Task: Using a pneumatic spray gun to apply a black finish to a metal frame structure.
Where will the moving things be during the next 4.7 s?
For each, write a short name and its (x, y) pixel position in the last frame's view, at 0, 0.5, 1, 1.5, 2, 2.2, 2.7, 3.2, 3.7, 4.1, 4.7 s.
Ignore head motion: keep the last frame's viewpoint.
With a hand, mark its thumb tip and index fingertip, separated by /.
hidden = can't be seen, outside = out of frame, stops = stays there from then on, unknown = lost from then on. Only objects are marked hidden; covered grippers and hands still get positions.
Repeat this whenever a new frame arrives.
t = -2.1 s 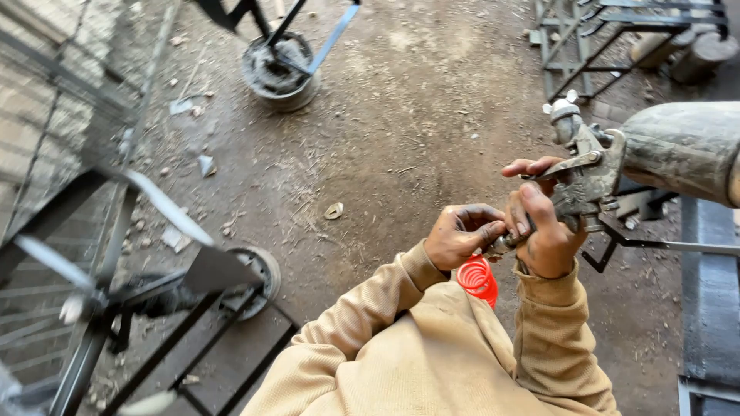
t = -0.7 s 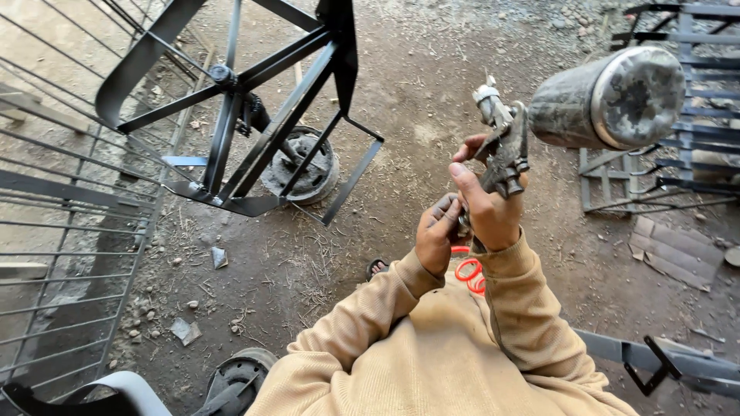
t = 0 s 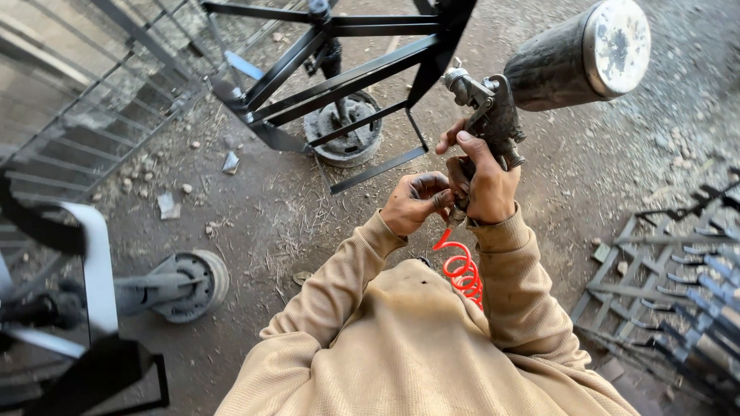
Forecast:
metal spray gun with paint cup and red air hose: (515, 95) (488, 94) (471, 89) (387, 81) (321, 77) (307, 77) (305, 84) (319, 83) (320, 81) (293, 75) (261, 77)
left hand: (457, 193)/(459, 193) (454, 191)/(454, 192) (450, 197)/(448, 190) (391, 194)/(392, 187) (345, 192)/(344, 187) (335, 192)/(337, 185) (330, 197)/(329, 190) (336, 194)/(337, 189) (331, 190)/(333, 184) (316, 190)/(322, 189) (288, 192)/(293, 192)
right hand: (463, 132)/(455, 133) (447, 136)/(441, 142) (434, 138)/(428, 146) (359, 140)/(354, 143) (297, 142)/(294, 144) (287, 146)/(285, 150) (281, 149)/(277, 153) (289, 140)/(285, 147) (289, 137)/(288, 140) (259, 144)/(255, 145) (232, 143)/(229, 150)

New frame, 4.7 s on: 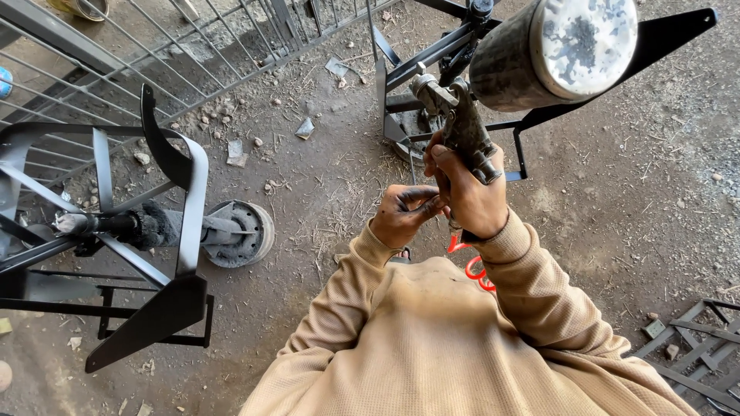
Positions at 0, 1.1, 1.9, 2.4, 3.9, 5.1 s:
metal spray gun with paint cup and red air hose: (483, 87) (422, 84) (413, 85) (412, 79) (448, 62) (445, 59)
left hand: (448, 203)/(453, 204) (412, 203)/(417, 202) (403, 202)/(404, 198) (404, 196)/(408, 196) (451, 129)/(452, 123) (425, 180)/(430, 181)
right hand: (434, 146)/(426, 151) (384, 146)/(379, 157) (372, 144)/(364, 141) (371, 142)/(366, 145) (404, 142)/(403, 151) (404, 131)/(393, 119)

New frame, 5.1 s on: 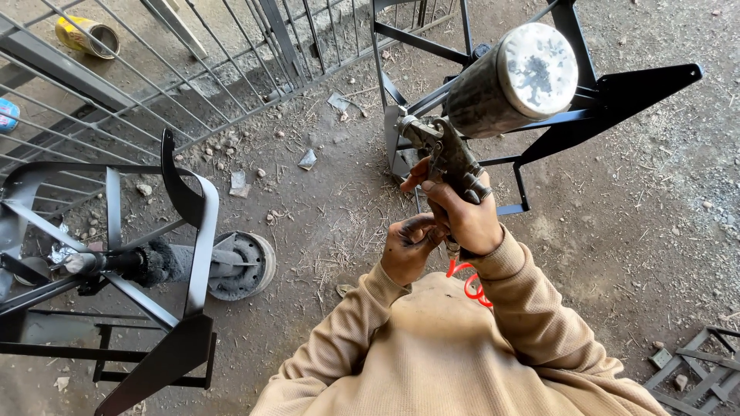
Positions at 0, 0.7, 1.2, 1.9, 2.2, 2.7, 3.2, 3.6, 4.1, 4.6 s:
metal spray gun with paint cup and red air hose: (465, 118) (473, 126) (504, 136) (520, 153) (521, 159) (516, 197) (518, 208) (485, 218) (463, 223) (462, 224)
left hand: (445, 227)/(451, 228) (452, 233)/(461, 232) (482, 252)/(486, 254) (460, 275)/(464, 275) (433, 282)/(437, 282) (385, 305)/(387, 302) (357, 360)/(357, 359) (337, 348)/(337, 347) (299, 361)/(298, 361) (281, 376)/(281, 378)
right hand: (427, 184)/(416, 172) (434, 183)/(428, 192) (464, 195)/(455, 201) (492, 202)/(490, 225) (490, 202)/(483, 218) (471, 243)/(465, 247) (474, 248)/(466, 247) (447, 254)/(437, 253) (429, 253)/(422, 251) (428, 251)/(420, 248)

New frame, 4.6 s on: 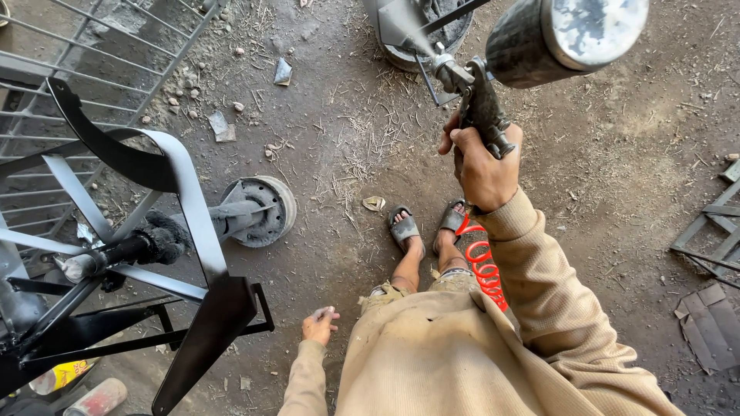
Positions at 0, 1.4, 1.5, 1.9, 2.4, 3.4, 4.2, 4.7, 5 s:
metal spray gun with paint cup and red air hose: (502, 72) (486, 88) (488, 90) (506, 126) (539, 174) (557, 132) (612, 137) (590, 143) (581, 151)
left hand: (331, 307)/(332, 308) (334, 311)/(336, 311) (334, 310)/(336, 311) (339, 299)/(339, 299) (485, 255)/(482, 245) (560, 212)/(560, 197) (605, 249)/(646, 214) (519, 236)/(523, 229) (516, 239)/(520, 237)
right hand: (457, 131)/(446, 131) (463, 125)/(452, 130) (464, 125)/(456, 132) (480, 163)/(473, 168) (498, 223)/(483, 199) (495, 185)/(490, 185) (546, 177)/(538, 162) (533, 191)/(523, 185) (537, 191)/(525, 186)

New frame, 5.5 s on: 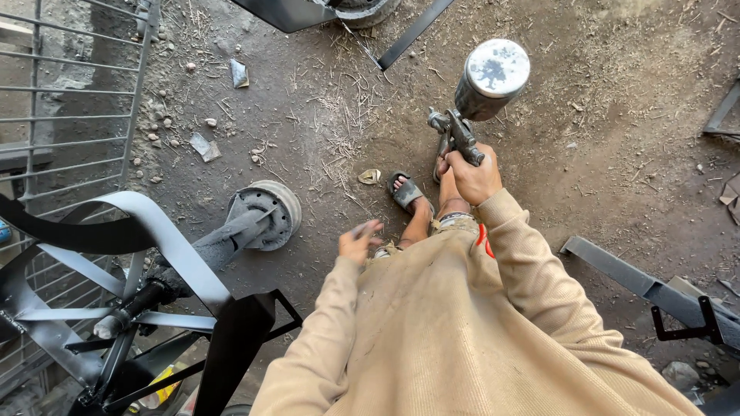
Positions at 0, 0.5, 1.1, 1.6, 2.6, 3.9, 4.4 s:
metal spray gun with paint cup and red air hose: (471, 106) (472, 97) (483, 93) (483, 94) (476, 70) outside (511, 28)
left hand: (373, 223)/(376, 220) (355, 257)/(359, 258) (430, 181)/(436, 174) (469, 184)/(470, 181) (369, 234)/(367, 232) (373, 216)/(373, 214) (373, 213)/(371, 213)
right hand: (443, 155)/(436, 159) (447, 141)/(441, 148) (452, 139)/(447, 141) (453, 132)/(444, 135) (453, 119)/(446, 127) (562, 14)/(548, 20) (486, 82)/(478, 93)

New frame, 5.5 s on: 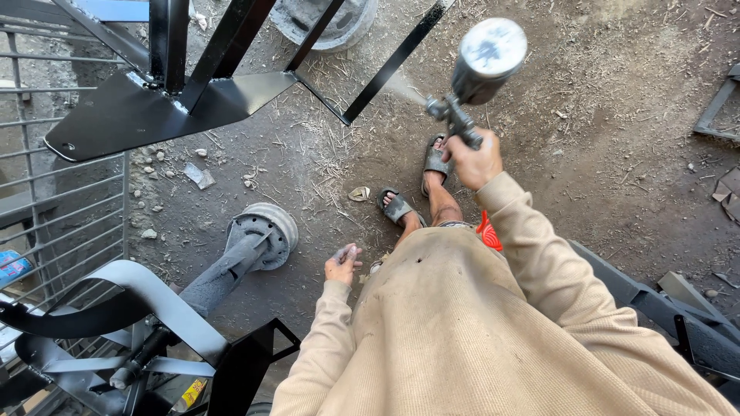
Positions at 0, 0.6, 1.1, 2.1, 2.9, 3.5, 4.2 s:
metal spray gun with paint cup and red air hose: (467, 92) (549, 20) outside outside hidden outside outside
left hand: (357, 245)/(355, 243) (361, 238)/(360, 236) (361, 235)/(361, 233) (366, 217)/(365, 215) (363, 208)/(361, 206) (353, 228)/(356, 226) (326, 248)/(328, 245)
right hand: (448, 143)/(440, 156) (512, 79)/(500, 87) (498, 22)/(487, 32) outside outside outside outside

